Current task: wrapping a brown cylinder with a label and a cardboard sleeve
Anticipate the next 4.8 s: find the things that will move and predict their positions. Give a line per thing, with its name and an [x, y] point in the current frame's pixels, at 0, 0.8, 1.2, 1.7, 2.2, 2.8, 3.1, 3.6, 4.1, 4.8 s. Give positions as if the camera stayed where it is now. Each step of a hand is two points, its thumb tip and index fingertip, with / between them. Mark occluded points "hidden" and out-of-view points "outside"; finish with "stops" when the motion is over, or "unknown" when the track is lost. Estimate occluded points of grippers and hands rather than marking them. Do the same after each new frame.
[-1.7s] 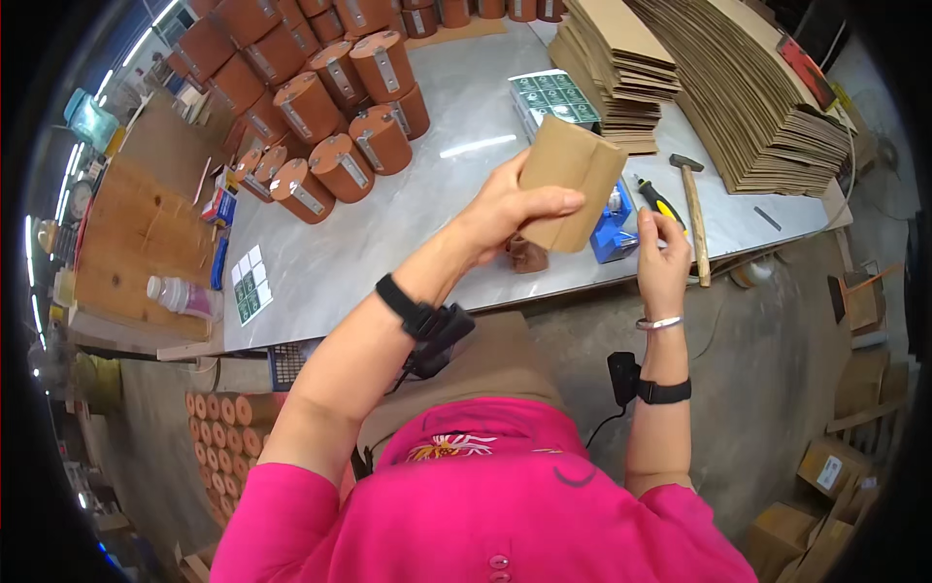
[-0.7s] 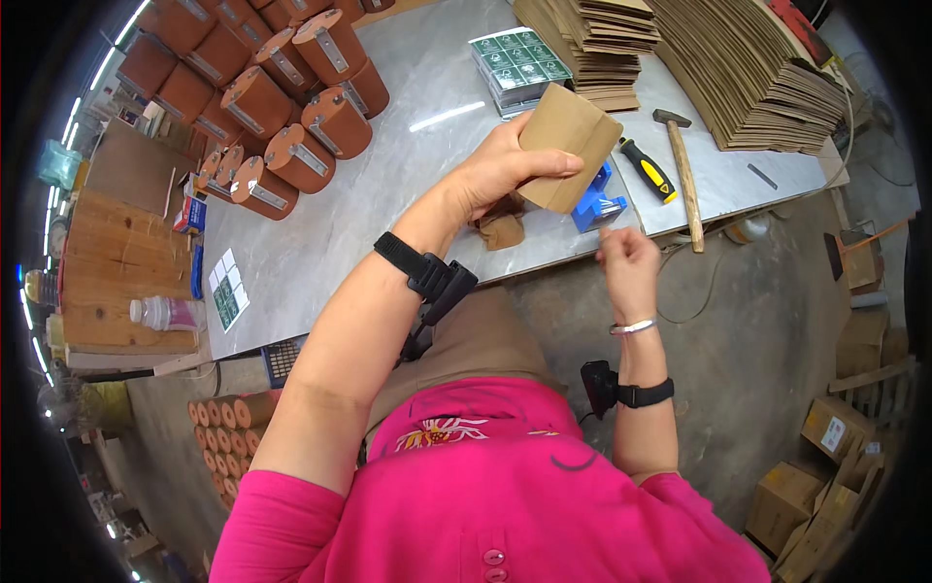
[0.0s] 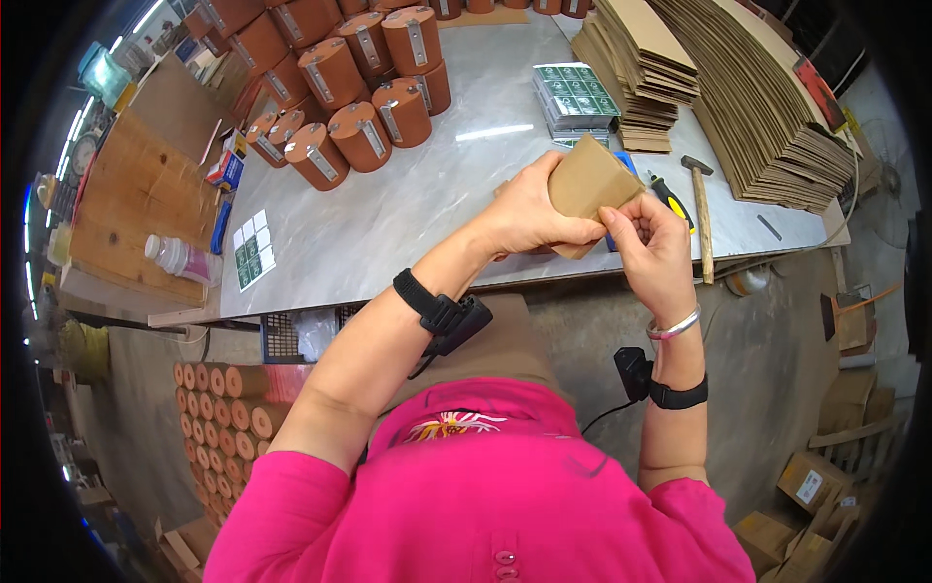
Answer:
cardboard-wrapped brown cylinder: [591, 189] [344, 313] [262, 415] [271, 386] [262, 388] stops
brown cylinder with metal strips: [316, 156] [316, 156] [316, 156] [316, 156] [316, 156] [319, 154] [338, 185] [350, 237] stops
crumpled tan rag: [534, 226] [534, 226] [534, 226] [534, 226] [532, 215] [530, 205] [538, 222] [403, 243] [398, 272] [406, 294]
left hand: [602, 231]/[582, 172] [383, 339]/[398, 232] [263, 390]/[288, 364] [275, 383]/[276, 363] [298, 390]/[295, 379] [347, 164]/[293, 148] [356, 197]/[314, 175] [377, 254]/[328, 211] stops
right hand: [604, 213]/[613, 225] [417, 342]/[434, 233] [412, 336]/[389, 302] [421, 330]/[404, 302] [517, 217]/[514, 187] [522, 222]/[533, 207] [533, 228]/[543, 221] [401, 240]/[365, 182] [402, 249]/[368, 183] [421, 264]/[370, 218]

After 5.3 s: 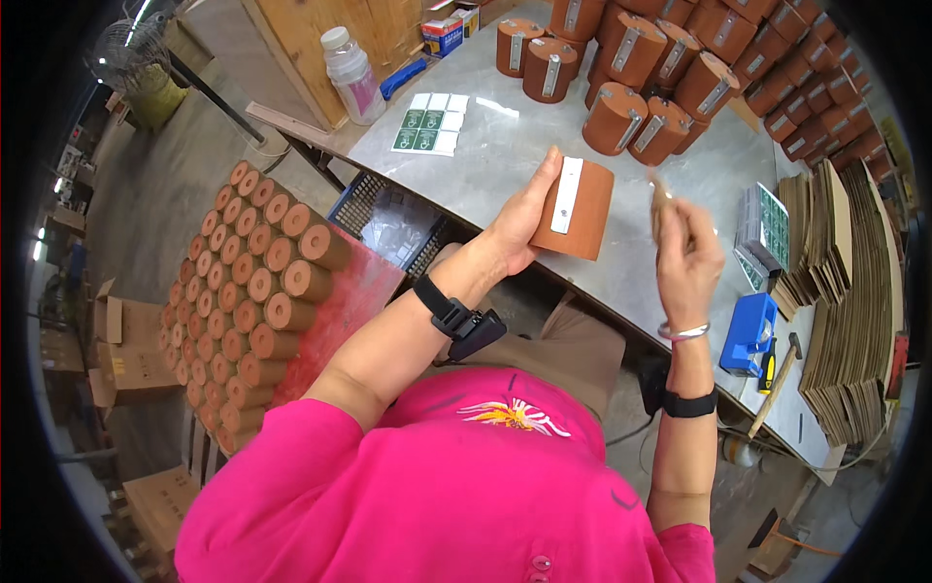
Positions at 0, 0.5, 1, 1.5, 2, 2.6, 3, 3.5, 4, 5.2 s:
brown cylinder with metal strips: [572, 207] [562, 207] [582, 233] [603, 223] [602, 237] [603, 272] [580, 282] [593, 251] [633, 278] [591, 213]
crumpled tan rag: [660, 211] [571, 271] [575, 200] [640, 178] [644, 261] [659, 266] [610, 226] [661, 291] [671, 300] [643, 281]
left hand: [552, 148]/[593, 176] [525, 147]/[583, 179] [602, 265]/[602, 200] [610, 260]/[602, 179] [637, 225]/[627, 200] [589, 204]/[615, 221] [590, 199]/[619, 225] [565, 178]/[617, 199] [576, 195]/[623, 218] [559, 161]/[602, 182]
right hand: [664, 220]/[661, 207] [586, 304]/[581, 286] [589, 217]/[588, 186] [659, 178]/[672, 187] [647, 262]/[654, 247] [658, 244]/[650, 236] [606, 253]/[612, 246] [673, 280]/[688, 260] [617, 305]/[669, 248] [635, 316]/[625, 294]

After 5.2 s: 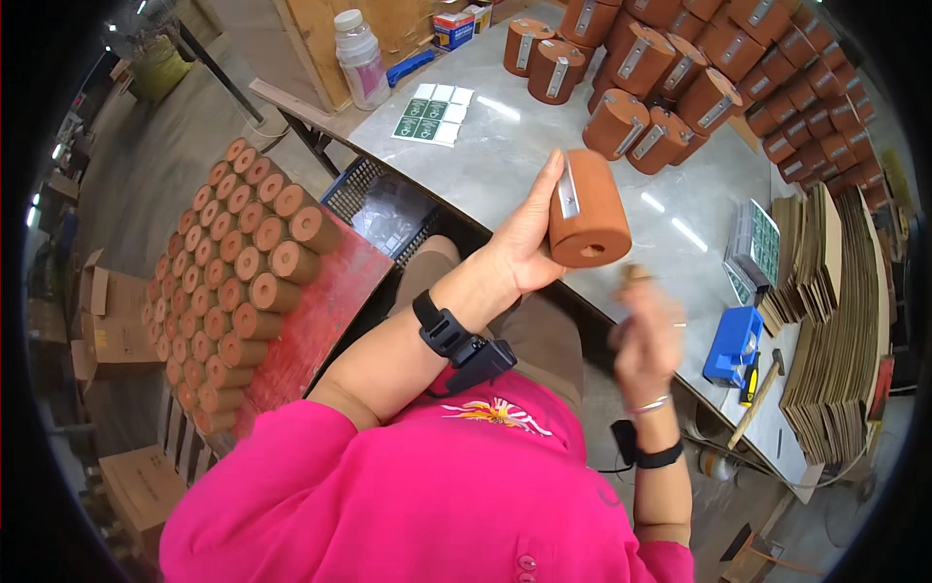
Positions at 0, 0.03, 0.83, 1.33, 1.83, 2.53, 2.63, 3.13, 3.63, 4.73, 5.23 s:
brown cylinder with metal strips: [588, 208] [587, 203] [597, 205] [603, 205] [611, 223] [616, 205] stops
crumpled tan rag: [633, 281] [667, 273] [705, 291] stops
sheet of green labels: [434, 114] [434, 114] [434, 114] [434, 114] [460, 110] [551, 177] [550, 175] [522, 194] [530, 190] [469, 116] [469, 116]
single green label: hidden hidden hidden hidden hidden [559, 220] [558, 217] [541, 227] [542, 219] [563, 223] [641, 261]
left hand: [558, 158]/[599, 183] [556, 151]/[600, 178] [542, 148]/[565, 171] [512, 142]/[495, 124] [443, 123]/[425, 114] [540, 221]/[549, 210] [541, 219]/[548, 211] [547, 233]/[549, 221] [547, 229]/[547, 211] [562, 231]/[563, 243] [591, 259]/[582, 218]
right hand: [622, 316]/[614, 293] [652, 306]/[652, 282] [571, 246]/[612, 212] [588, 241]/[622, 210] [614, 268]/[662, 231] [593, 210]/[608, 206] [596, 218]/[611, 210] [559, 253]/[570, 241] [571, 244]/[574, 234] [566, 268]/[580, 250] [642, 269]/[644, 276]

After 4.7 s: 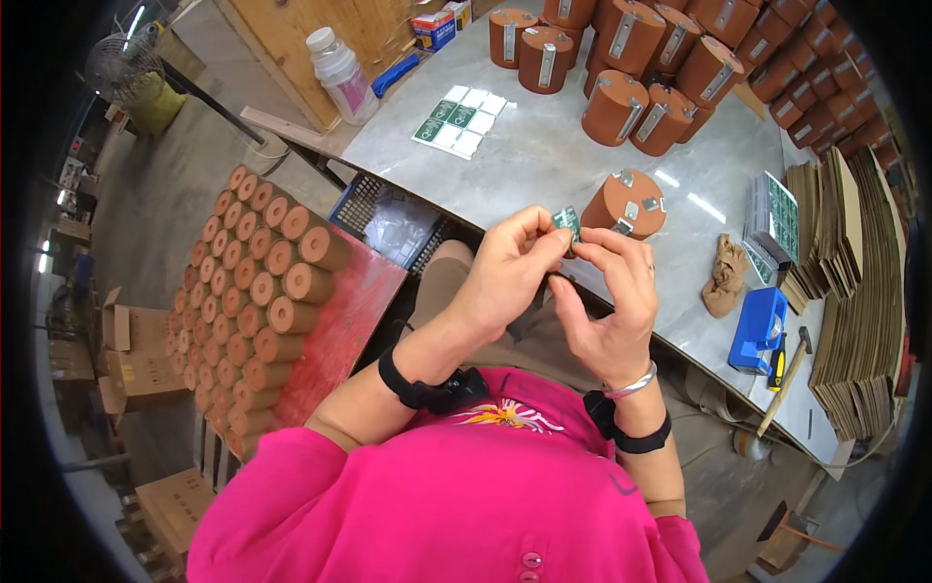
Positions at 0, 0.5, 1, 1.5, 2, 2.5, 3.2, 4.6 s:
brown cylinder with metal strips: [625, 208] [625, 208] [626, 246] [623, 254] [630, 252] [643, 296] [561, 258] [593, 216]
single green label: [566, 224] [654, 255] [654, 265] [638, 258] [637, 255] [632, 291] [550, 252] hidden
cardboard sleeve strip: [832, 207] [832, 207] [832, 207] [832, 207] [832, 207] [832, 207] [868, 175] [569, 243]
left hand: [567, 233]/[569, 245] [602, 257]/[588, 214] [629, 205]/[633, 212] [613, 201]/[635, 221] [640, 243]/[629, 209] [633, 293]/[644, 275] [538, 255]/[567, 242] [580, 251]/[580, 185]
right hand: [574, 272]/[586, 253] [655, 263]/[659, 271] [665, 264]/[664, 277] [652, 254]/[647, 266] [650, 256]/[686, 247] [769, 276]/[788, 272] [845, 211]/[868, 226] [604, 313]/[597, 290]

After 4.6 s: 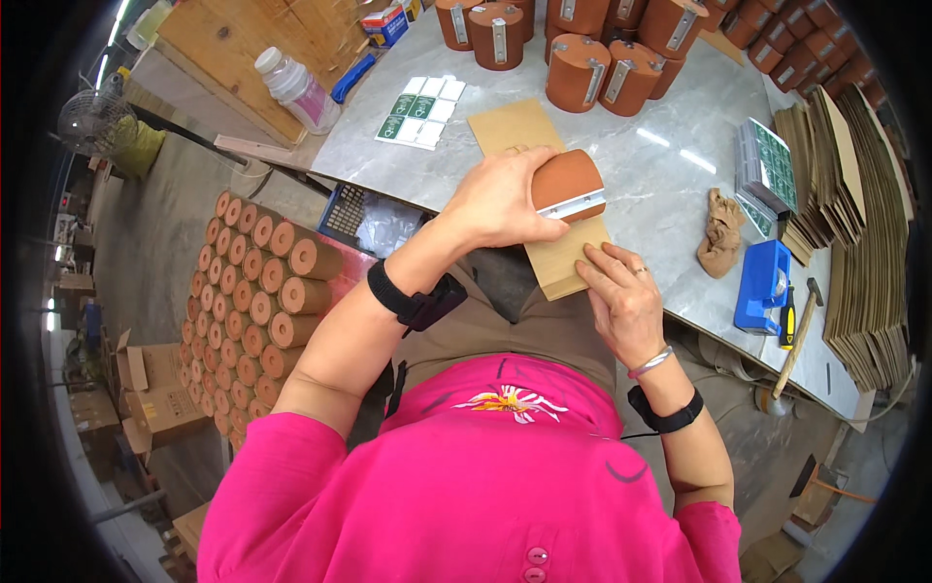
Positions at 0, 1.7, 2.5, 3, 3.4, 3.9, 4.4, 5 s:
brown cylinder with metal strips: [566, 188] [563, 186] [557, 196] [530, 170] [550, 141] [567, 204] [591, 180] [590, 189]
cardboard sleeve strip: [550, 219] [553, 193] [544, 196] [533, 163] [552, 142] [568, 208] [568, 208] [563, 219]
left hand: [559, 226]/[552, 158] [557, 188]/[543, 166] [539, 175]/[544, 178] [483, 162]/[481, 148] [518, 172]/[523, 173] [580, 200]/[576, 172] [601, 217]/[567, 146] [599, 230]/[569, 158]
right hand: [596, 287]/[585, 264] [569, 185]/[581, 161] [582, 167]/[587, 142] [532, 210]/[543, 139] [504, 133]/[537, 140] [572, 158]/[557, 184] [594, 166]/[593, 154] [590, 180]/[597, 164]

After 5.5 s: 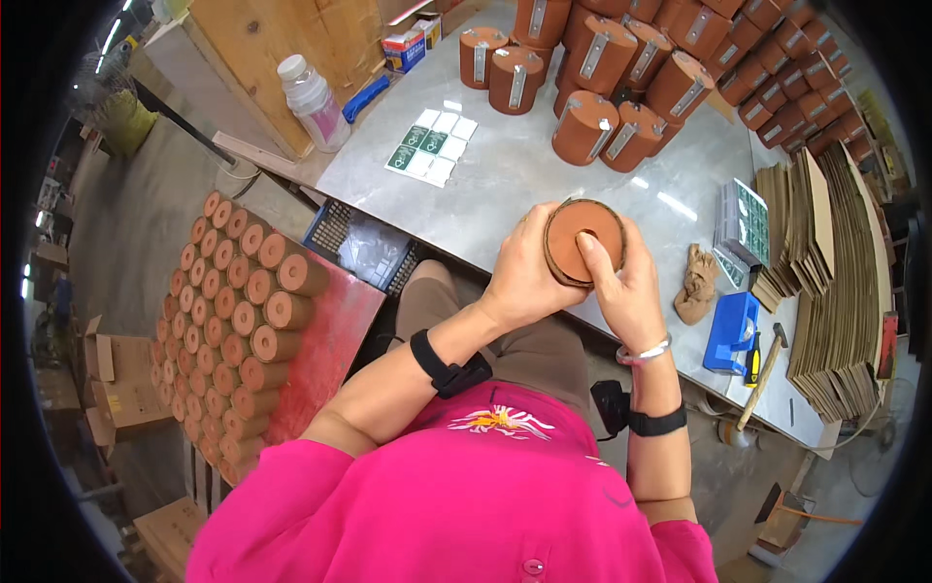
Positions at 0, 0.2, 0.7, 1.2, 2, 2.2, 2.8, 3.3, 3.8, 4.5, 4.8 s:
brown cylinder with metal strips: [584, 242] [584, 233] [582, 235] [583, 246] [581, 250] [614, 253] [747, 304] [743, 302] [745, 304] [728, 313] [709, 323]
cardboard sleeve strip: [553, 262] [558, 256] [553, 258] [550, 266] [581, 250] [614, 253] [747, 304] [743, 302] [745, 304] [728, 313] [709, 323]
left hand: [593, 276]/[571, 206] [591, 269]/[571, 205] [583, 272]/[564, 206] [585, 277]/[567, 211] [560, 266]/[607, 260] [606, 270]/[596, 219] [748, 321]/[750, 288] [741, 320]/[743, 286] [747, 318]/[749, 287] [723, 343]/[729, 292] [725, 340]/[726, 297]
right hand: [584, 236]/[595, 216] [586, 236]/[596, 219] [584, 229]/[594, 215] [571, 238]/[596, 217] [599, 281]/[598, 255] [615, 287]/[638, 250] [737, 337]/[719, 346] [742, 357]/[730, 363] [693, 367]/[685, 379] [726, 325]/[725, 340] [715, 329]/[731, 307]

